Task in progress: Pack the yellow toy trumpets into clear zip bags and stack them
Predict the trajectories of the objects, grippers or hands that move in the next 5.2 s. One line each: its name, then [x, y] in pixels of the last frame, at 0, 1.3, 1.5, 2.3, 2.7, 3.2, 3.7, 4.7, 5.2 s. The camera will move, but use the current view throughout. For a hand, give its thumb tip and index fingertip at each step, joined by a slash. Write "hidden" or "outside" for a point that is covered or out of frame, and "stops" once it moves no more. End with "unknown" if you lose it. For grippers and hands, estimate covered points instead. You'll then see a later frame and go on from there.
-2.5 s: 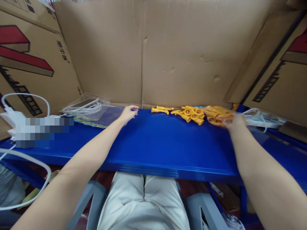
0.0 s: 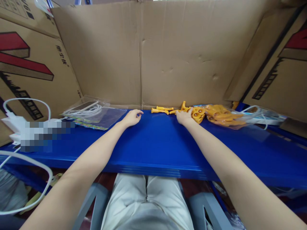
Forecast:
clear zip bag with colorful header: [102, 118] [102, 117] [103, 115] [138, 114] [136, 115] [133, 114] [130, 114] [138, 115] [141, 116]
yellow toy trumpet: [175, 112] [169, 116] [169, 116] [169, 113] [162, 112] [159, 120] [159, 119] [156, 120] [150, 119]
left hand: [139, 116]/[143, 114] [118, 117]/[119, 113] [119, 113]/[121, 110] [140, 120]/[142, 118] [139, 121]/[138, 117] [134, 119]/[134, 118] [147, 121]/[143, 118] [151, 121]/[150, 121] [129, 114]/[125, 114]
right hand: [180, 115]/[177, 113] [172, 118]/[171, 117] [172, 118]/[171, 117] [172, 115]/[171, 113] [164, 114]/[161, 112] [162, 120]/[162, 117] [166, 122]/[165, 119] [156, 122]/[156, 120] [156, 122]/[156, 122]

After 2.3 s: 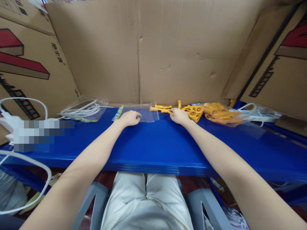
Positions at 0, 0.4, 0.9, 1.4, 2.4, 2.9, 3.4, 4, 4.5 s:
clear zip bag with colorful header: [136, 113] [134, 113] [132, 113] [128, 113] [136, 113] [140, 115] [159, 115] [157, 116] [157, 118]
yellow toy trumpet: [168, 111] [160, 110] [158, 118] [157, 118] [155, 119] [149, 118] [148, 117] [145, 118] [145, 121]
left hand: [139, 118]/[141, 117] [138, 120]/[136, 116] [133, 118]/[133, 117] [146, 120]/[141, 116] [149, 120]/[148, 120] [128, 113]/[124, 113] [140, 111]/[143, 114] [137, 109]/[137, 113] [141, 114]/[143, 117]
right hand: [171, 114]/[170, 112] [163, 112]/[160, 110] [161, 119]/[160, 115] [165, 120]/[164, 117] [155, 121]/[155, 119] [154, 120]/[154, 121] [155, 120]/[155, 120] [151, 123]/[150, 121] [152, 122]/[148, 119]

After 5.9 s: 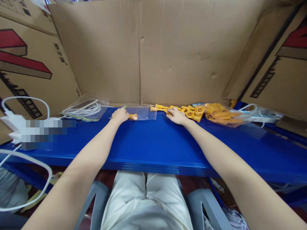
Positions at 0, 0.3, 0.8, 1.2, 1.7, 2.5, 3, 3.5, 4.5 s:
clear zip bag with colorful header: [137, 113] [137, 113] [137, 113] [145, 118] [151, 120] [156, 123] [152, 121] [146, 117] [145, 119]
yellow toy trumpet: [131, 117] [131, 117] [132, 117] [138, 120] [143, 123] [148, 126] [145, 124] [139, 120] [136, 124]
yellow toy trumpet: [170, 112] [170, 110] [167, 108] [155, 118] [152, 119] [154, 117] [149, 116] [142, 113] [140, 115]
yellow toy trumpet: hidden hidden hidden hidden hidden hidden hidden [181, 113] [168, 115]
left hand: [127, 113]/[126, 114] [127, 113]/[126, 114] [128, 114]/[128, 114] [137, 115]/[134, 120] [142, 116]/[142, 114] [149, 120]/[151, 116] [145, 117]/[145, 116] [139, 114]/[138, 113] [138, 117]/[136, 116]
right hand: [167, 115]/[166, 111] [172, 115]/[172, 112] [171, 112]/[170, 108] [158, 121]/[155, 117] [155, 123]/[151, 119] [155, 118]/[154, 116] [157, 116]/[156, 115] [183, 114]/[183, 110] [170, 112]/[168, 110]

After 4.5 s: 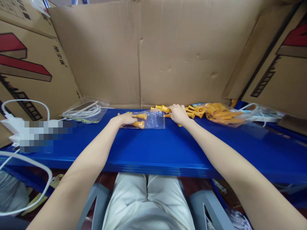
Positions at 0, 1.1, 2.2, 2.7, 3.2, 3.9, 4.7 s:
clear zip bag with colorful header: [145, 119] [149, 123] [151, 124] [150, 122] [149, 121] [148, 120] [147, 119]
yellow toy trumpet: [137, 125] [141, 127] [143, 128] [143, 126] [142, 125] [140, 124] [140, 123]
yellow toy trumpet: [140, 116] [146, 118] [148, 120] [146, 119] [145, 118] [143, 117] [143, 117]
yellow toy trumpet: [169, 116] [157, 121] [158, 118] [152, 117] [151, 117] [149, 116] [148, 116]
yellow toy trumpet: hidden hidden [184, 117] [184, 117] [184, 117] [176, 116] [171, 114]
left hand: [138, 118]/[136, 117] [143, 116]/[142, 116] [145, 116]/[146, 119] [143, 113]/[144, 113] [143, 113]/[143, 112] [140, 113]/[141, 112] [141, 115]/[140, 111]
right hand: [170, 112]/[169, 110] [163, 123]/[160, 121] [164, 120]/[162, 119] [160, 119]/[158, 116] [158, 121]/[152, 119] [178, 119]/[177, 115] [176, 116]/[174, 116]

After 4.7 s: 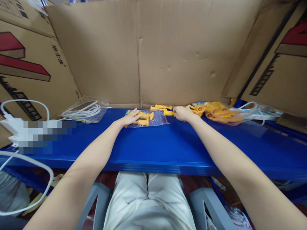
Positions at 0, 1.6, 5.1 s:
yellow toy trumpet: [170, 113] [152, 120] hidden
yellow toy trumpet: hidden [185, 112] [154, 119]
right hand: [175, 115]/[174, 115] [157, 121]/[154, 120] [155, 117]/[155, 115]

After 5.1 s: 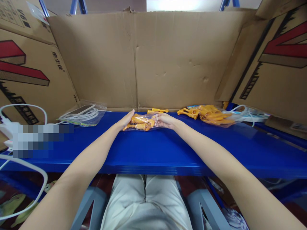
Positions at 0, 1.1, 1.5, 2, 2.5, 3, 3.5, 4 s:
clear zip bag with colorful header: [144, 122] [142, 122] [150, 123] [151, 129] [149, 132] [148, 133] [148, 134] [147, 135]
right hand: [152, 120]/[152, 118] [155, 117]/[156, 119] [166, 113]/[167, 112] [161, 118]/[161, 120] [157, 118]/[157, 118] [157, 119]/[156, 117] [158, 120]/[158, 118] [157, 117]/[159, 121]

